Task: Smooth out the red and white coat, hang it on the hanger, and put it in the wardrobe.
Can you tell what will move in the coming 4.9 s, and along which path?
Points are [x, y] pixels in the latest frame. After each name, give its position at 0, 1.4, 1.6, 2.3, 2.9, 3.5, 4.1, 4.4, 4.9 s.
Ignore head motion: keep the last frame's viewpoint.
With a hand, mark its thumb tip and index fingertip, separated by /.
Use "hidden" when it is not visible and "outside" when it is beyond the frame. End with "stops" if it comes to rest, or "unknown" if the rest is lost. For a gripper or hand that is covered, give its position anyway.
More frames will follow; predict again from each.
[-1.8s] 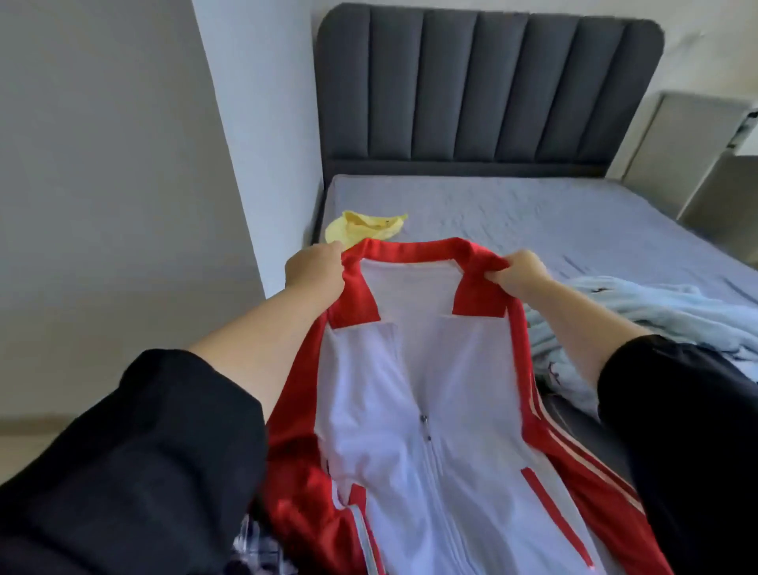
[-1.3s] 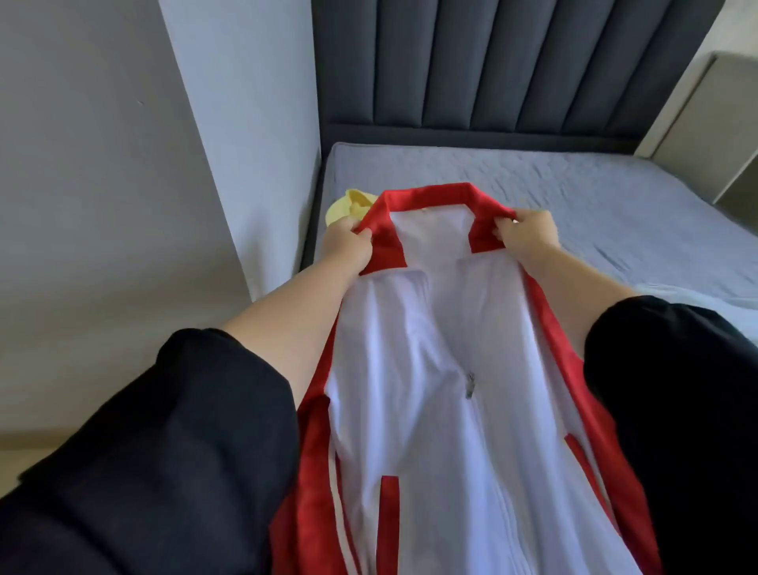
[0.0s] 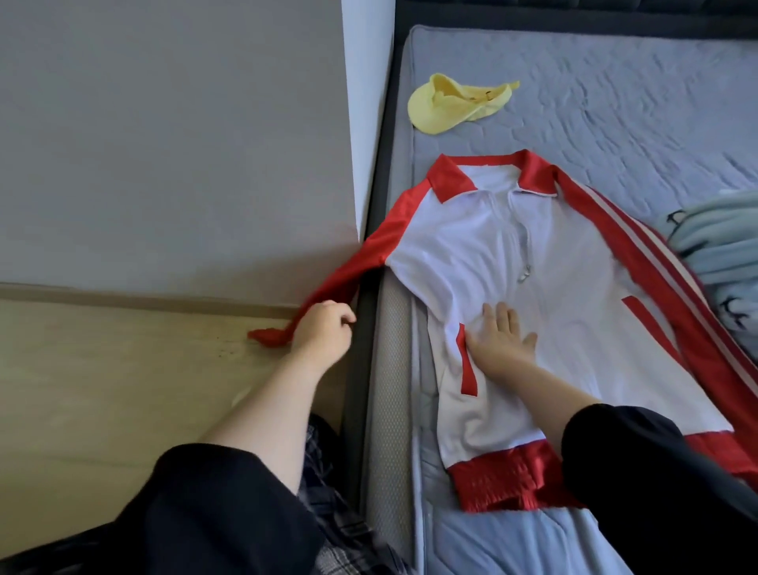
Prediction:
red and white zip jacket: [551, 314] [534, 307] [535, 323] [537, 345] [524, 335] [528, 338] [527, 339] [532, 344] [532, 344]
left hand: [340, 322]/[354, 320] [458, 446]/[473, 454] [438, 421]/[428, 431] [536, 487]/[508, 502] [539, 442]/[543, 397] [653, 527]/[663, 478] [663, 516]/[662, 481] [755, 467]/[744, 494] [613, 413]/[626, 429]
right hand: [469, 329]/[486, 304] [594, 435]/[570, 424] [574, 481]/[545, 445] [642, 529]/[632, 531] [684, 463]/[700, 437] outside outside outside outside

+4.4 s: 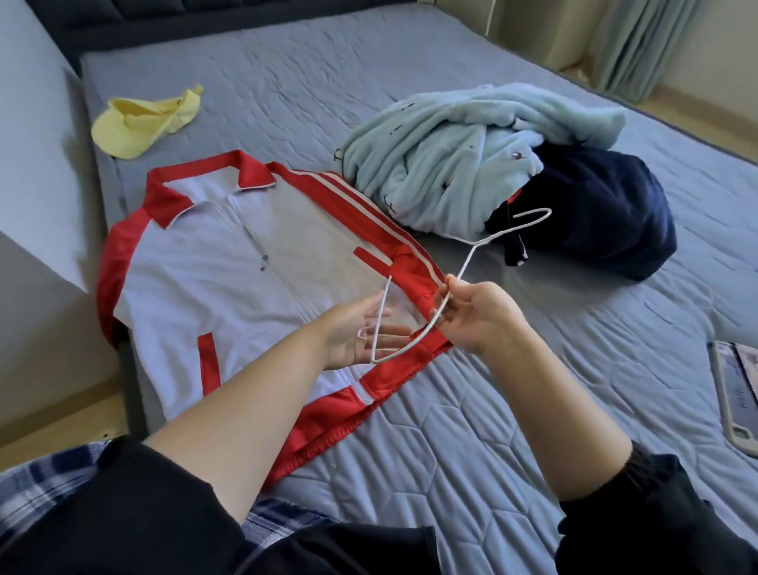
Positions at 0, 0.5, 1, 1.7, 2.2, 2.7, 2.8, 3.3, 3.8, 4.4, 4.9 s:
red and white zip jacket: [278, 296] [278, 296] [278, 296] [299, 297] [296, 296] [301, 299] [303, 301] [302, 299] [295, 302] stops
white wire hanger: [432, 279] [317, 268] [203, 207] [243, 243] [274, 245] [162, 224] [166, 231] [260, 235] [259, 251] [174, 156] [280, 218]
left hand: [387, 298]/[394, 318] [287, 315]/[304, 320] [101, 295]/[149, 287] [195, 298]/[206, 308] [209, 302]/[218, 313] [159, 306]/[177, 312] [161, 308]/[176, 315] [244, 309]/[252, 321] [234, 330]/[243, 340] [187, 294]/[206, 291] [176, 263]/[176, 250]
right hand: [440, 287]/[442, 281] [350, 221]/[342, 214] [192, 178]/[179, 178] [361, 231]/[390, 212] [304, 220]/[310, 216] [335, 250]/[324, 243] [316, 254]/[309, 248] [402, 249]/[403, 250] [382, 278]/[376, 269] [220, 176]/[202, 178] [285, 262]/[287, 253]

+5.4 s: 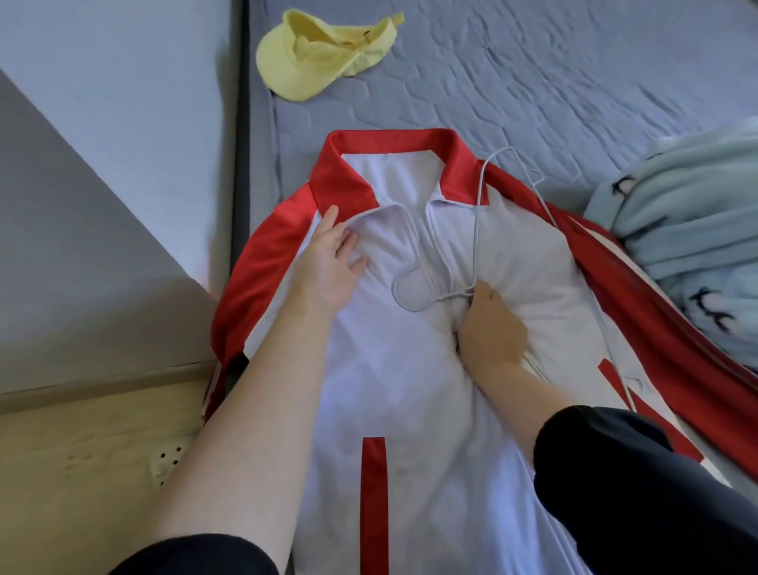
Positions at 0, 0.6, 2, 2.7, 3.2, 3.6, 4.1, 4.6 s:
red and white zip jacket: [450, 373] [447, 377] [482, 400] [536, 525] outside outside outside outside
white wire hanger: [509, 279] [506, 278] [563, 237] [713, 437] [646, 460] hidden hidden hidden
left hand: [345, 230]/[336, 210] [344, 187]/[312, 193] [307, 322]/[310, 310] [111, 338]/[168, 367] unknown
right hand: [477, 319]/[480, 295] [478, 311]/[476, 295] [585, 275]/[579, 295] outside [655, 234]/[739, 445] unknown

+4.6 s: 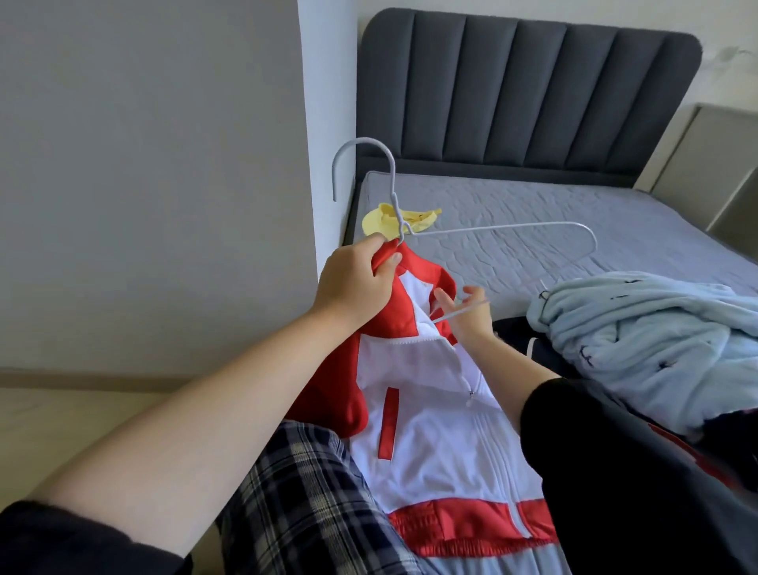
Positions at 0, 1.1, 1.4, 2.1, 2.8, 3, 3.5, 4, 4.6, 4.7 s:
red and white zip jacket: [444, 409] [461, 409] [457, 381] [83, 61] [4, 293] outside [100, 269] outside [587, 177] [558, 252]
white wire hanger: [415, 255] [387, 280] [368, 224] outside outside outside outside outside outside outside
left hand: [390, 249]/[385, 255] [366, 281]/[364, 282] [352, 220]/[346, 226] outside outside outside outside unknown
right hand: [435, 291]/[455, 292] [408, 263]/[406, 265] [430, 201]/[419, 206] outside outside outside outside unknown

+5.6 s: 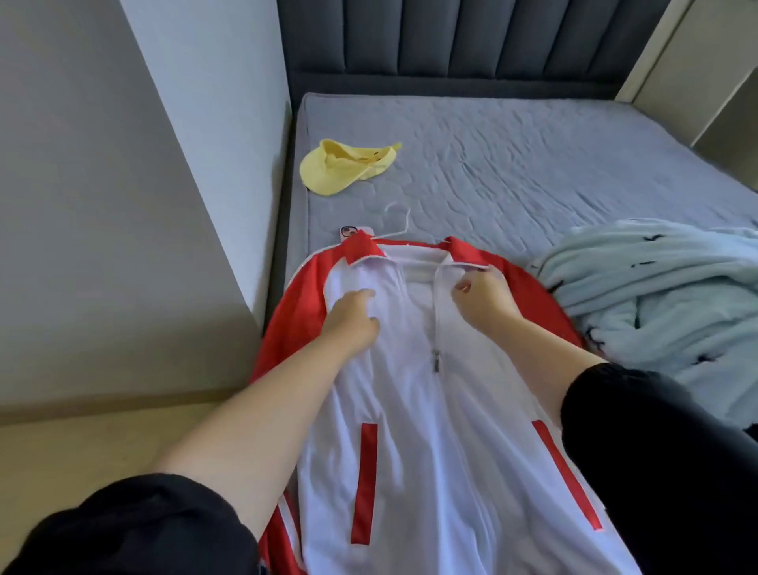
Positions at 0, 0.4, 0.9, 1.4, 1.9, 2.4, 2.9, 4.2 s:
left hand: [370, 318]/[372, 288] [412, 397]/[390, 359] [424, 421]/[398, 364] [421, 428]/[398, 367] [419, 429]/[398, 370] [381, 304]/[378, 283] [403, 268]/[395, 279] [347, 332]/[350, 307]
right hand: [460, 291]/[458, 301] [429, 367]/[448, 379] [436, 363]/[438, 375] [423, 260]/[412, 259] [424, 225]/[416, 222] [416, 221]/[408, 223] [423, 239]/[418, 247] [452, 282]/[453, 286]

